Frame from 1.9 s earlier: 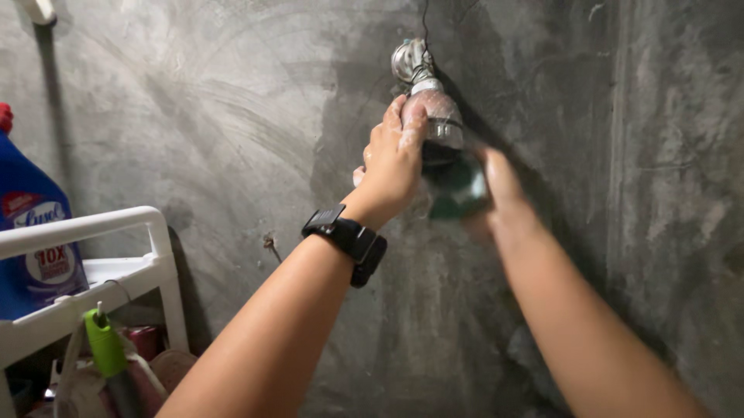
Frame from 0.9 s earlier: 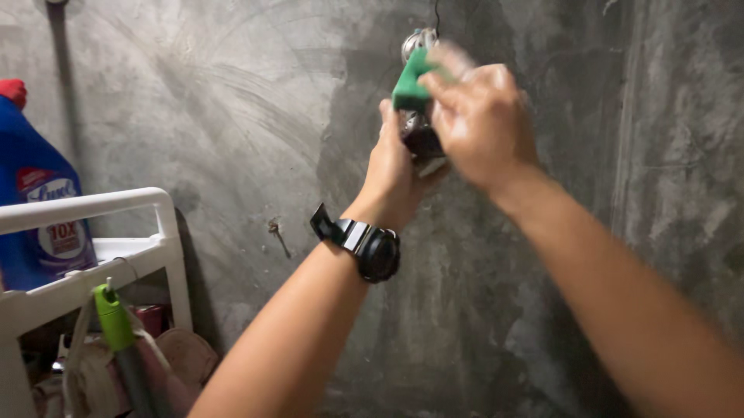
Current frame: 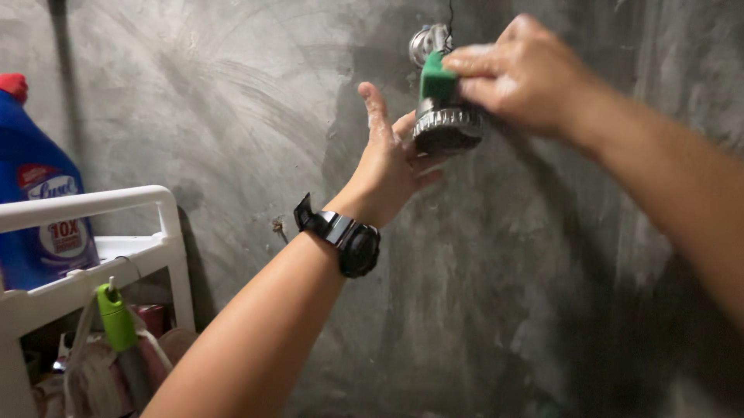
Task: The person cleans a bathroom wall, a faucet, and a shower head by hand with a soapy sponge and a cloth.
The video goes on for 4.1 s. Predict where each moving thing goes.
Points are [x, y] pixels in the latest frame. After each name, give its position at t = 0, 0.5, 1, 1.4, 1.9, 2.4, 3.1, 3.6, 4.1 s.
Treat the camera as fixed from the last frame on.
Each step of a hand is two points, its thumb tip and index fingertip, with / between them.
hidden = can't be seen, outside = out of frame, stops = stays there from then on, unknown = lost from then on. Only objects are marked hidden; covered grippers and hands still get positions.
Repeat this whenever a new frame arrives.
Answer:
green sponge: [438, 78] [424, 90] [419, 117] [421, 88] [412, 106] [465, 53] [439, 63] [439, 90] [427, 109]
left hand: [361, 89]/[443, 104] [426, 146]/[426, 106] [423, 171]/[427, 117] [429, 172]/[416, 119] [428, 183]/[418, 123] [420, 192]/[405, 139] [441, 177]/[419, 121] [443, 154]/[420, 84] [458, 144]/[442, 115]
right hand: [456, 100]/[438, 73] [455, 108]/[436, 83] [451, 118]/[432, 92] [445, 102]/[425, 78] [454, 101]/[427, 79] [498, 61]/[460, 41] [465, 82]/[436, 57] [465, 109]/[443, 75] [451, 120]/[430, 88]

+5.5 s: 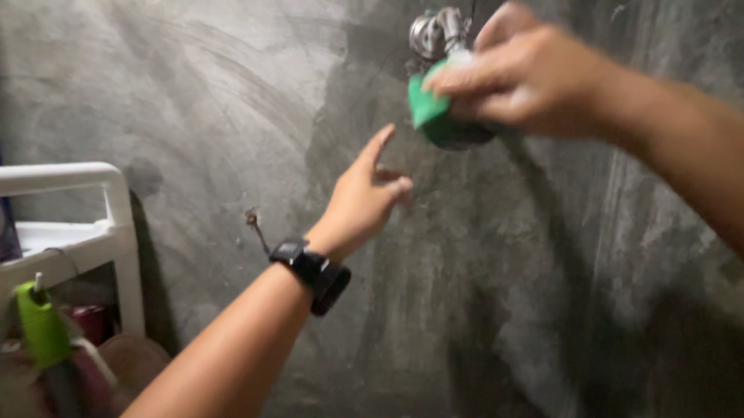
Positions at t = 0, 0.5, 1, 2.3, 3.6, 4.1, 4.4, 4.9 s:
green sponge: [432, 109] [498, 100] [492, 135] [431, 16] outside outside outside outside
left hand: [405, 181]/[389, 122] [427, 111]/[418, 87] [425, 104]/[417, 66] [468, 108]/[443, 51] [422, 80]/[416, 34] [420, 89]/[416, 40] [415, 97]/[426, 47] [413, 100]/[421, 47]
right hand: [460, 110]/[436, 87] [498, 101]/[497, 62] [500, 132]/[498, 111] outside outside/[462, 11] [443, 5]/[456, 16] [449, 1]/[467, 8] [437, 20]/outside

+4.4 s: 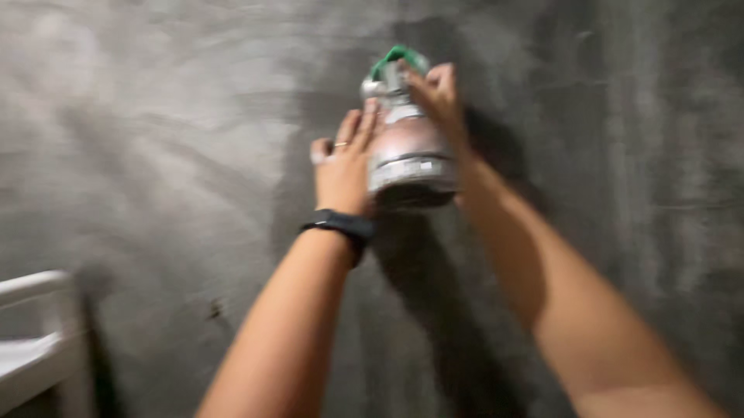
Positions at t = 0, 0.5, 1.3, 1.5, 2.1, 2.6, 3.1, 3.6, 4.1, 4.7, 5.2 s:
green sponge: [398, 59] [403, 69] [408, 75] [387, 60] [368, 182] [291, 87] [325, 86] [314, 61] [318, 64] [313, 60] [342, 121]
left hand: [379, 168]/[381, 119] [377, 172]/[375, 120] [361, 179]/[372, 118] [357, 185]/[375, 123] [356, 189]/[347, 174] [296, 128]/[267, 76] [333, 123]/[333, 100] [332, 78]/[331, 74] [336, 88]/[338, 73] [334, 79]/[336, 60] [350, 149]/[360, 125]
right hand: [396, 73]/[415, 77] [388, 91]/[393, 70] [398, 87]/[417, 88] [385, 67]/[409, 66] [381, 183]/[383, 170] [365, 138]/[365, 123] [381, 133]/[383, 122] [415, 122]/[404, 115] [378, 137]/[385, 95] [386, 125]/[391, 101] [386, 123]/[388, 106]

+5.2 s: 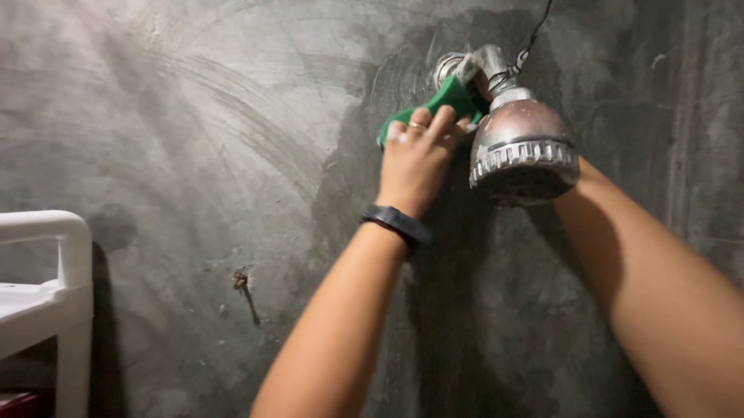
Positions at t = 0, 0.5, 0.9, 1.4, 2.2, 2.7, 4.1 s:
green sponge: [437, 108] [416, 130] [443, 200] [505, 209] [487, 229] [473, 144] [514, 122]
left hand: [439, 137]/[455, 115] [421, 160]/[444, 131] [443, 205]/[431, 176] [525, 110]/[469, 69] [516, 152]/[438, 120] [427, 157]/[455, 168] [437, 144]/[474, 161]
right hand: [475, 117]/[476, 100] [474, 149]/[465, 139] [498, 203]/[475, 199] [521, 142]/[479, 135] [517, 174]/[479, 167] [483, 194]/[474, 160] [556, 155]/[520, 124]

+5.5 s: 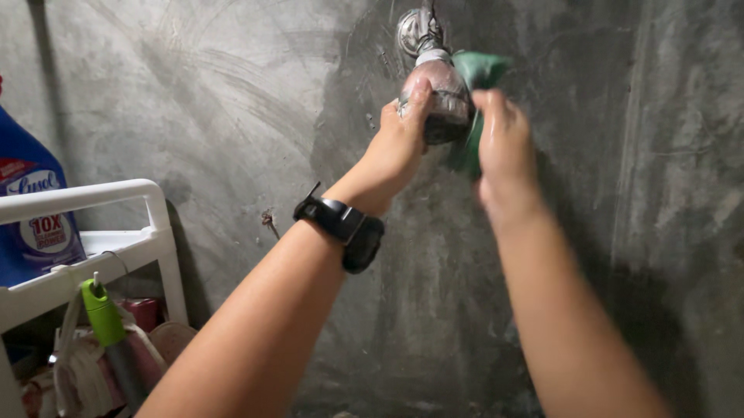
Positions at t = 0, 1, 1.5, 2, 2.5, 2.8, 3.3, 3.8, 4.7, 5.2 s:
green sponge: [477, 102] [434, 29] [439, 39] [444, 41] [474, 91] [460, 156] [412, 180] [409, 39] [441, 144] [437, 129]
left hand: [424, 80]/[444, 100] [431, 78]/[443, 93] [423, 82]/[419, 89] [426, 84]/[419, 91] [448, 77]/[399, 63] [456, 82]/[404, 61] [405, 156]/[411, 158] [399, 67]/[392, 46] [412, 104]/[442, 101] [413, 76]/[443, 78]
right hand: [490, 97]/[472, 95] [451, 42]/[445, 33] [461, 28]/[458, 36] [468, 32]/[466, 36] [476, 55]/[456, 64] [467, 97]/[420, 84] [435, 150]/[413, 159] [471, 39]/[470, 11] [424, 38]/[415, 39] [414, 42]/[409, 50]

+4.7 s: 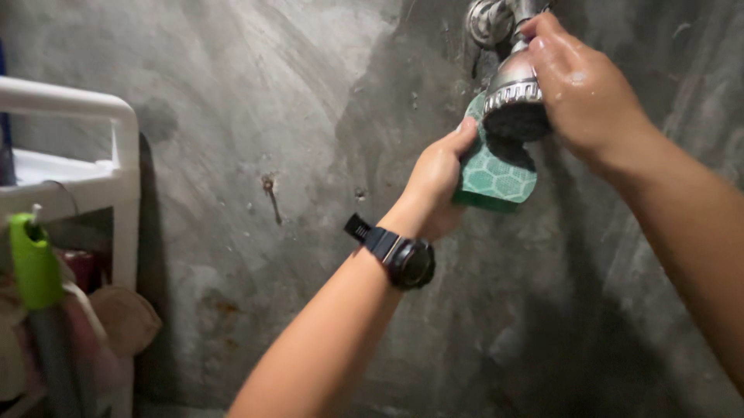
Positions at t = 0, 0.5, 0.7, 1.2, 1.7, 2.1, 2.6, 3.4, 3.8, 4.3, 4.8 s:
green sponge: [494, 166] [493, 148] [487, 164] [486, 171] [470, 127] [503, 146] [627, 202] [552, 136] [576, 132] [543, 122] [582, 142]
left hand: [473, 114]/[505, 119] [482, 83]/[515, 94] [465, 103]/[501, 108] [458, 115]/[495, 118] [476, 146]/[454, 118] [525, 180]/[502, 117] [507, 172]/[501, 149] [518, 67]/[556, 95] [521, 66]/[549, 91] [517, 66]/[550, 88] [520, 71]/[549, 95]
right hand: [539, 43]/[516, 42] [530, 45]/[507, 54] [521, 47]/[505, 50] [514, 49]/[497, 51] [526, 48]/[509, 59] [566, 25]/[536, 21] [607, 204]/[613, 182] [552, 166]/[590, 98] [586, 166]/[595, 132] [563, 145]/[571, 136] [589, 167]/[616, 149]

